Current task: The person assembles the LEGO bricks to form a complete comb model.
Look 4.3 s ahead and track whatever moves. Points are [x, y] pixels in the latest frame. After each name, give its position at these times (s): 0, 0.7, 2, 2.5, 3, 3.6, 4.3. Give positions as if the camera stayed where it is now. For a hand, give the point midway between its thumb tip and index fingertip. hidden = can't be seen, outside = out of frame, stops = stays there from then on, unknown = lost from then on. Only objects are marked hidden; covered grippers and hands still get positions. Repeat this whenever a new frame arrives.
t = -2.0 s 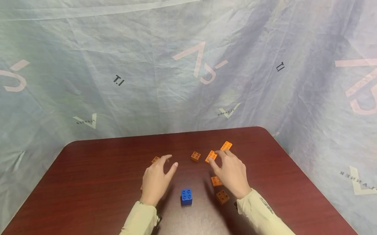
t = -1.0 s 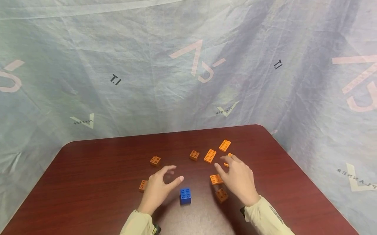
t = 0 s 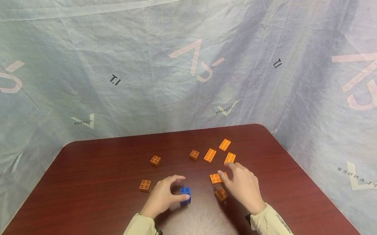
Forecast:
brown square LEGO brick: [221, 194] [221, 194] [221, 192] [221, 193] [219, 190] [209, 184] [198, 183]
left hand: [188, 188] [188, 194] [187, 197] stops
right hand: [223, 169] [223, 176] [220, 196] [220, 198] [220, 195] [208, 186] [196, 185]

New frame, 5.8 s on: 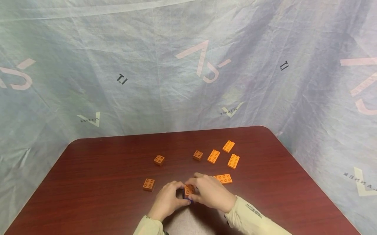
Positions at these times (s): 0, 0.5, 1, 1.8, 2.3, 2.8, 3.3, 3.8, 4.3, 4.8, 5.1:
right hand: [188, 192] [187, 194] [187, 194] [188, 195] [188, 196] [188, 196] [186, 194] [187, 193] [197, 188] [212, 180] [222, 177]

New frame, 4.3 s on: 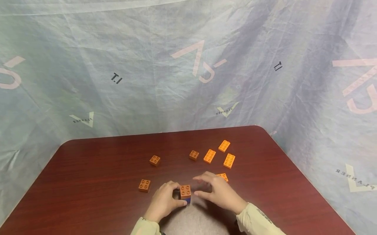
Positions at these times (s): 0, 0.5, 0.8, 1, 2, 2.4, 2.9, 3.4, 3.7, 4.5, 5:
orange rectangular LEGO plate: [222, 177] [222, 177] [222, 177] [222, 177] [219, 179] [219, 179] [219, 179] [219, 179] [218, 178] [209, 178] [202, 181]
right hand: [194, 187] [209, 180] [219, 176] [222, 175] [221, 179] [221, 182] [221, 182] [220, 182] [218, 181] [210, 181] [202, 184]

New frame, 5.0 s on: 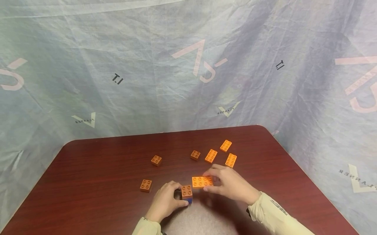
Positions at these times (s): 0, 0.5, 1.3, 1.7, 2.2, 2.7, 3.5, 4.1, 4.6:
orange rectangular LEGO plate: [203, 181] [196, 186] [192, 189] stops
right hand: [203, 184] [198, 188] [191, 190] [191, 191] [188, 190] [186, 191] stops

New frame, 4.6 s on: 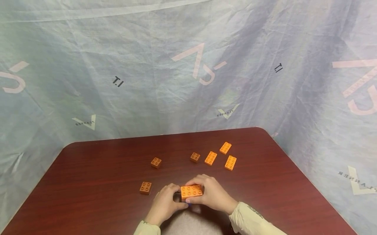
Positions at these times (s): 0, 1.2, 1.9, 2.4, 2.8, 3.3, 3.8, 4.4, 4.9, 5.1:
brown square LEGO brick: [145, 188] [145, 188] [145, 188] [145, 188] [146, 188] [147, 188] [157, 187] [174, 185] [181, 186] [184, 187]
left hand: [187, 200] [182, 196] [161, 179] [151, 183] [149, 188] [148, 191] [157, 189] [174, 188] [182, 190] [184, 191]

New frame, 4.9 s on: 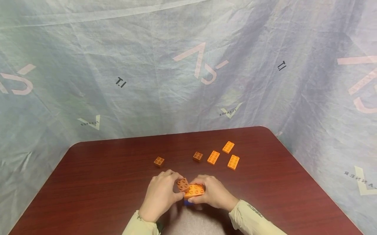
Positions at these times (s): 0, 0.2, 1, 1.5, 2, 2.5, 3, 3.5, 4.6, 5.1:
brown square LEGO brick: [183, 185] [185, 186] [188, 188] stops
left hand: [184, 189] [186, 190] [190, 191] stops

